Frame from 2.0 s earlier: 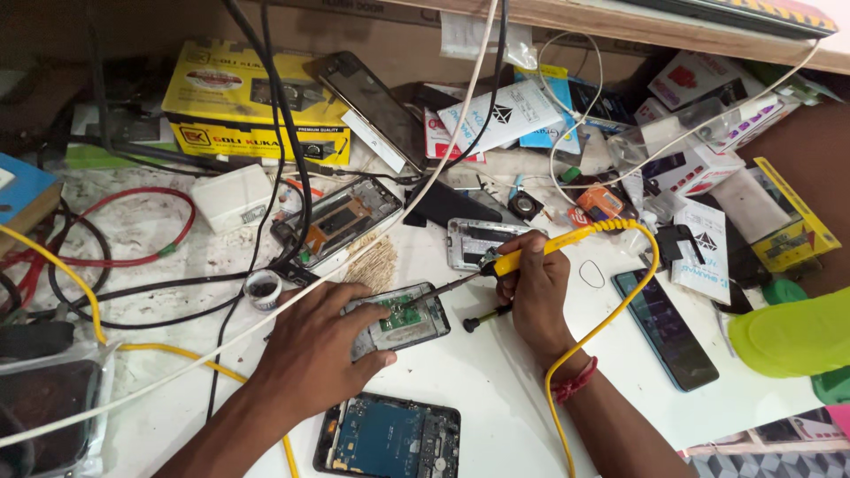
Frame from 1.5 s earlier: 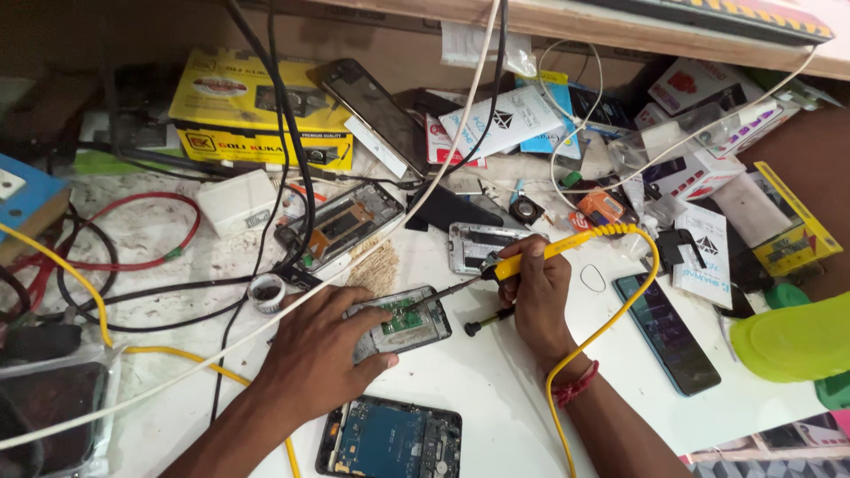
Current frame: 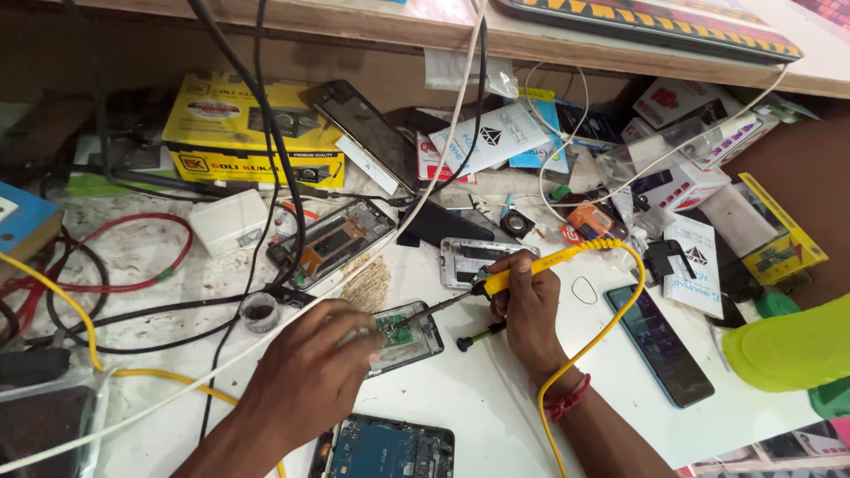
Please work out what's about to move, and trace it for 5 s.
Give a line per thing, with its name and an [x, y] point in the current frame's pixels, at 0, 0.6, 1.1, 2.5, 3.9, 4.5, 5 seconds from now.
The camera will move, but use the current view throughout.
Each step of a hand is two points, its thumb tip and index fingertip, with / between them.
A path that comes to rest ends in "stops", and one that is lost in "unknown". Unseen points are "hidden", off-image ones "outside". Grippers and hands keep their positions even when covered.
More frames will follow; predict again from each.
left hand: [374, 356]/[383, 342] [397, 472]/[420, 434] outside/[437, 450] outside/[447, 464] [372, 373]/[363, 328] [370, 372]/[364, 343] [370, 371]/[366, 341]

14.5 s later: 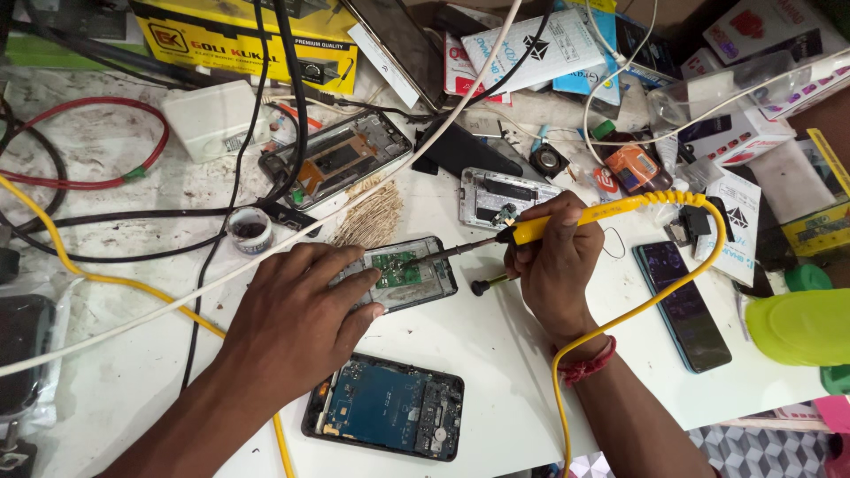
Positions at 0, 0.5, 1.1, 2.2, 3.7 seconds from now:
right hand: [578, 209]/[528, 220] [577, 210]/[527, 220] [574, 210]/[527, 219] [573, 208]/[526, 218] [551, 200]/[545, 190]

